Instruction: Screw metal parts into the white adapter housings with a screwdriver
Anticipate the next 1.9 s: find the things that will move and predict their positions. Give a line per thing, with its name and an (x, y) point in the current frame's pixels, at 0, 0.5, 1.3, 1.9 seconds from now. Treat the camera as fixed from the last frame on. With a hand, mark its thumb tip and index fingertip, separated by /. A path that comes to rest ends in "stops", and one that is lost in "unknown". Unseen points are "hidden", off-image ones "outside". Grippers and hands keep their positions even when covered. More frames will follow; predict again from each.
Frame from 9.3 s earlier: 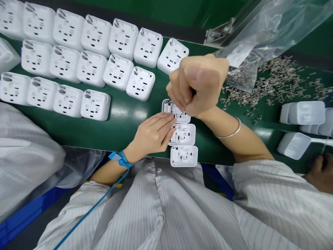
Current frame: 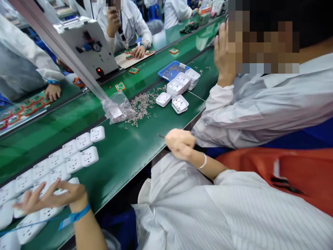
black-handled screwdriver: (168, 139) (150, 142) (130, 146) (130, 146)
bunch of small metal screws: hidden hidden (133, 121) (126, 133)
left hand: (78, 174)/(76, 175) (131, 147)/(134, 145) (124, 134)/(125, 135) (125, 130)/(128, 128)
right hand: (168, 117)/(176, 131) (132, 157)/(133, 160) (133, 122)/(133, 122) (126, 133)/(122, 131)

